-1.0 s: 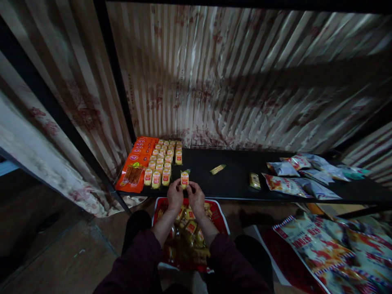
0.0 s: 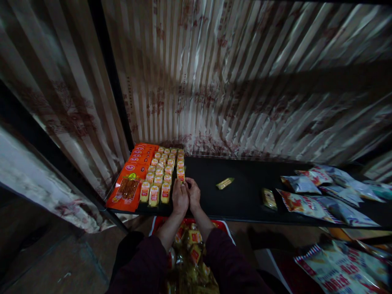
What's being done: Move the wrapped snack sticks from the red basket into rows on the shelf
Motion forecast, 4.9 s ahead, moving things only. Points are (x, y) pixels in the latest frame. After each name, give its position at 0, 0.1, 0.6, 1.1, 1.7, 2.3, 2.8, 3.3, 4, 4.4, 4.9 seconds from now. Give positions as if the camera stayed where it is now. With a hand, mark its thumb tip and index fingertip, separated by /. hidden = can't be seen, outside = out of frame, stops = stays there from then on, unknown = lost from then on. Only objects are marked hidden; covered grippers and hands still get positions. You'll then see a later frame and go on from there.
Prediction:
yellow snack packet with red label: (181, 175) (181, 174) (181, 172) (180, 173) (180, 170) (179, 165) stops
left hand: (182, 185)/(181, 179) (182, 184)/(181, 178) (183, 183)/(181, 176) (185, 185)/(181, 176) (183, 184)/(181, 173) (181, 182)/(180, 171) (181, 181)/(180, 170) stops
right hand: (185, 183)/(184, 180) (185, 182)/(184, 180) (184, 181)/(183, 178) (192, 174)/(189, 172) (187, 166)/(183, 164) (187, 163)/(185, 161) (187, 161)/(185, 158) (184, 161)/(183, 159) (191, 167)/(187, 165) (188, 167)/(186, 164) (186, 168)/(184, 165)

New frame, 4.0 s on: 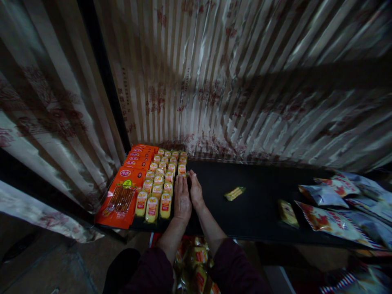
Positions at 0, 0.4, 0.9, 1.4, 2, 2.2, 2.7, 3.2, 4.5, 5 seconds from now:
yellow snack packet with red label: (182, 170) (181, 170) (181, 169) (180, 184) stops
left hand: (185, 190)/(186, 177) (184, 189)/(185, 176) (185, 189)/(186, 176) (186, 190)/(188, 179) (188, 201)/(191, 192) (189, 209)/(192, 198) (192, 232)/(195, 217) (189, 256)/(198, 242) (199, 265)/(193, 255) (188, 278)/(184, 265)
right hand: (195, 174)/(191, 170) (191, 174)/(189, 170) (190, 175)/(187, 171) (191, 180)/(188, 176) (191, 191)/(184, 190) (191, 197)/(185, 196) (192, 218)/(186, 213) (192, 238)/(187, 230) unknown

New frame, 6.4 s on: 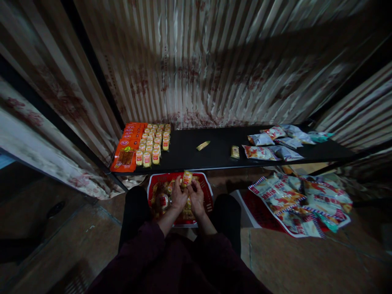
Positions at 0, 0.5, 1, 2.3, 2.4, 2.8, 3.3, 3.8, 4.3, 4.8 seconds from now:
yellow snack packet with red label: (187, 179) (187, 176) (185, 174) (181, 174) (181, 174) (181, 173) (182, 172) (183, 173) stops
left hand: (185, 189)/(182, 178) (186, 186)/(185, 177) (186, 183)/(185, 176) (181, 180)/(181, 179) stops

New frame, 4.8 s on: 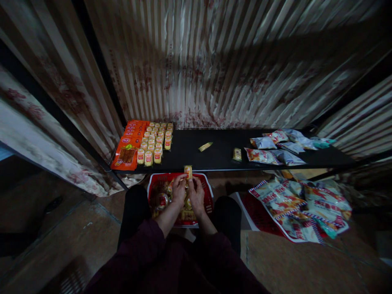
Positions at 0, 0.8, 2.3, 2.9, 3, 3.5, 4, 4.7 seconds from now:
yellow snack packet with red label: (188, 173) (186, 171) (172, 153) (170, 147) stops
left hand: (185, 181)/(187, 177) (182, 182)/(184, 175) (171, 163)/(172, 156) (170, 157)/(170, 150) (169, 156)/(170, 150) stops
right hand: (191, 181)/(191, 177) (190, 179)/(189, 175) (174, 158)/(175, 156) (171, 152)/(170, 149) (171, 152)/(170, 149) (172, 153)/(171, 150) (172, 154)/(171, 148) (171, 150)/(172, 145)

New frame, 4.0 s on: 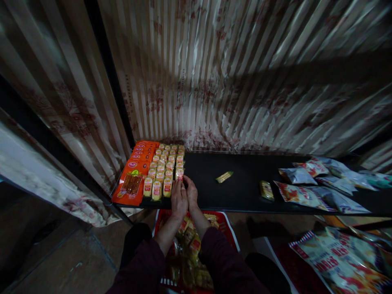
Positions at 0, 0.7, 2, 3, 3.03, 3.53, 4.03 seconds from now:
left hand: (182, 187)/(182, 180) (182, 187)/(181, 179) (183, 188)/(181, 178) (183, 188)/(182, 179) (183, 188)/(182, 179) (183, 196)/(185, 189) (185, 211)/(188, 205)
right hand: (184, 185)/(183, 177) (182, 180)/(183, 173) (184, 182)/(184, 175) (186, 185)/(183, 179) (186, 185)/(183, 179) (187, 193)/(183, 185) (188, 208)/(182, 200)

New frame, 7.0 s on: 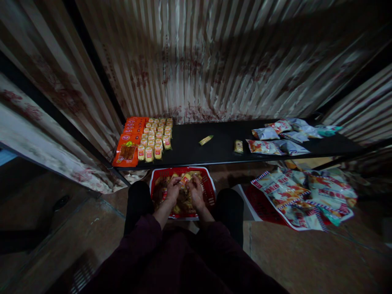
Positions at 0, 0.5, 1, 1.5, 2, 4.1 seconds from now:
yellow snack packet with red label: (185, 179) (183, 184) (183, 181) (184, 175) (185, 171) (179, 170)
left hand: (183, 183)/(183, 181) (178, 184)/(175, 179) (179, 182)/(178, 177) (181, 178)/(181, 174) (182, 174)/(183, 169) (179, 171)/(179, 172)
right hand: (189, 182)/(192, 175) (189, 185)/(192, 186) (188, 186)/(188, 186) (188, 182)/(189, 180) (189, 178)/(190, 176) (187, 178)/(183, 173)

